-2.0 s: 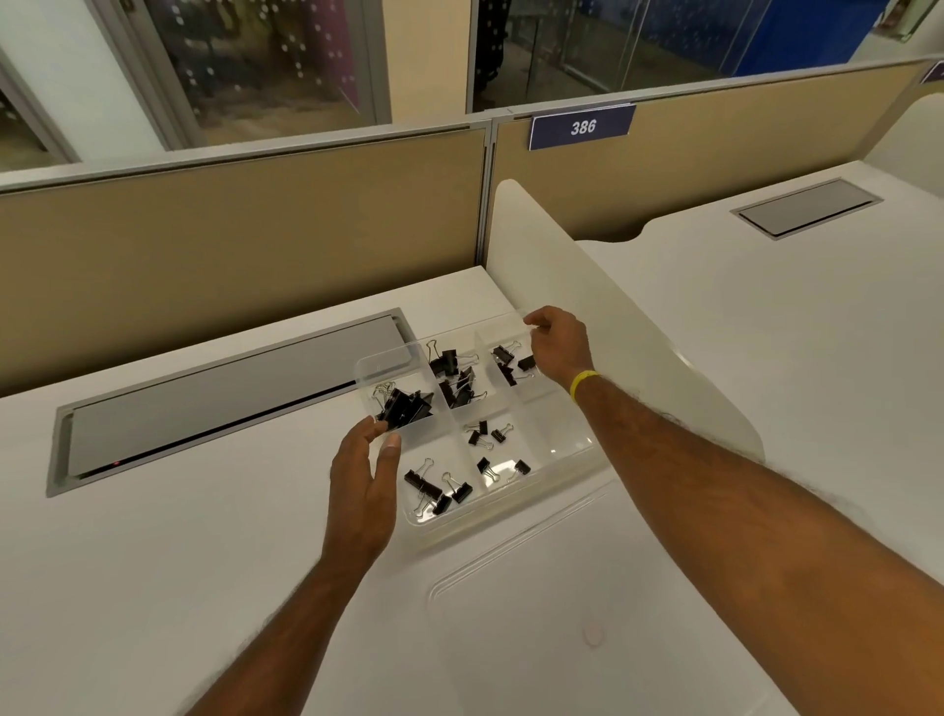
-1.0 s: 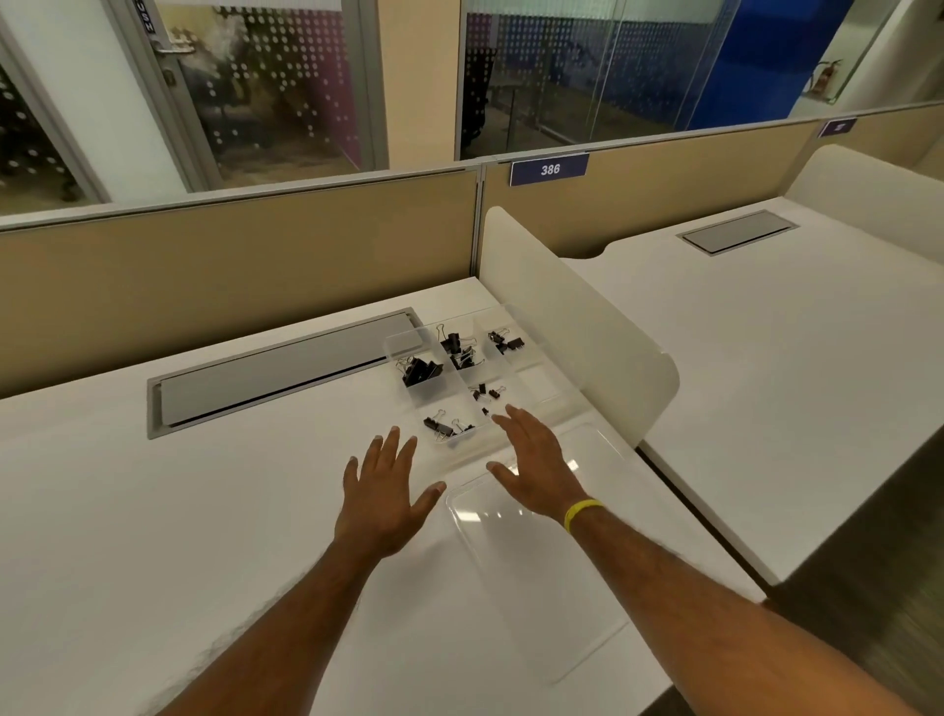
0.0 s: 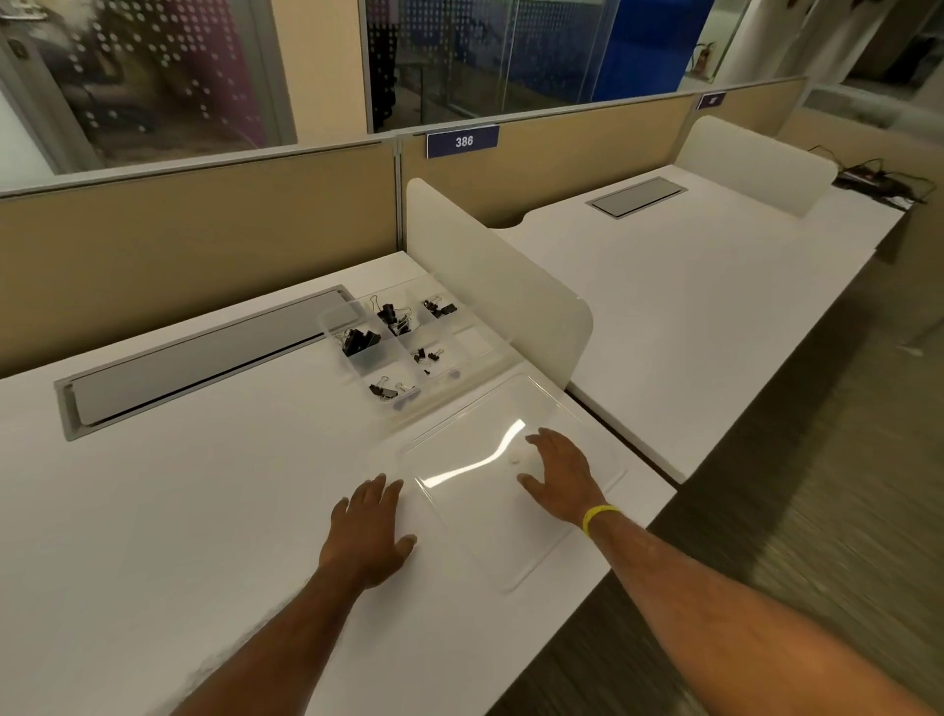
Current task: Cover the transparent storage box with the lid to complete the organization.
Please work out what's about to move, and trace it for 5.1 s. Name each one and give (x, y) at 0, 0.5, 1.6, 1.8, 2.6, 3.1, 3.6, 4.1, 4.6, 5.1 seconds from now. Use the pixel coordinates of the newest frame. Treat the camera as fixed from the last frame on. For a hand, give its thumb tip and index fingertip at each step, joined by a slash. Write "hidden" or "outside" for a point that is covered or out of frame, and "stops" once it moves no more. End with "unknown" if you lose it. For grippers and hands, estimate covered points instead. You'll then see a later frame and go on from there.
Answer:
transparent plastic lid with red dot: (515, 464) (511, 459) (431, 499) (406, 492) (357, 457) (375, 442) (407, 375) (418, 325) stops
left hand: (418, 528)/(397, 472) (448, 524)/(410, 454) (359, 519)/(354, 493) (295, 509)/(297, 490) (226, 471)/(234, 480) (245, 482)/(256, 478) (335, 421)/(314, 406) (373, 366)/(337, 351) (376, 364)/(348, 350) (378, 363)/(340, 350)
right hand: (522, 473)/(532, 435) (560, 447)/(576, 418) (520, 429)/(510, 436) (492, 442)/(488, 453) (467, 460)/(461, 457) (475, 444)/(479, 461) (496, 356)/(494, 368) (497, 302)/(496, 308) (493, 312)/(492, 311) (489, 315)/(490, 309)

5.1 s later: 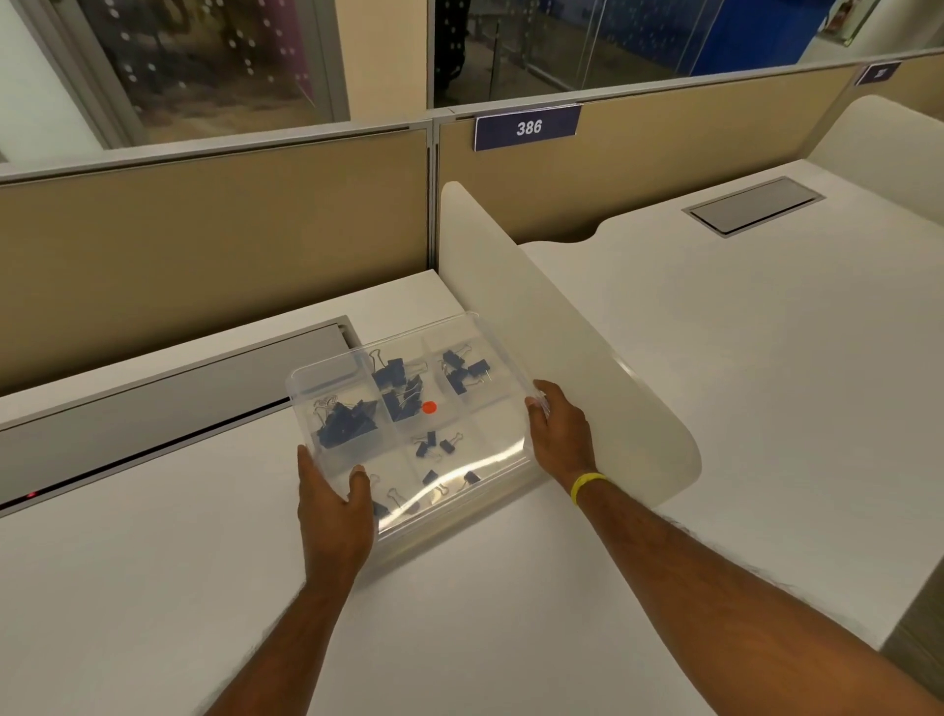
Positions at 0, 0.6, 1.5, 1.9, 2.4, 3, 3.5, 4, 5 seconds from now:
left hand: (361, 468)/(311, 441) (387, 463)/(330, 425) (402, 456)/(343, 418) (393, 435)/(349, 407) (404, 409)/(347, 367) (406, 406)/(347, 351) (404, 405)/(348, 353) (404, 491)/(351, 430) (403, 501)/(352, 436)
right hand: (531, 399)/(535, 385) (508, 408)/(510, 372) (481, 395)/(498, 358) (452, 386)/(476, 360) (444, 376)/(464, 329) (434, 376)/(449, 327) (428, 373)/(448, 329) (454, 452)/(466, 390) (449, 461)/(463, 394)

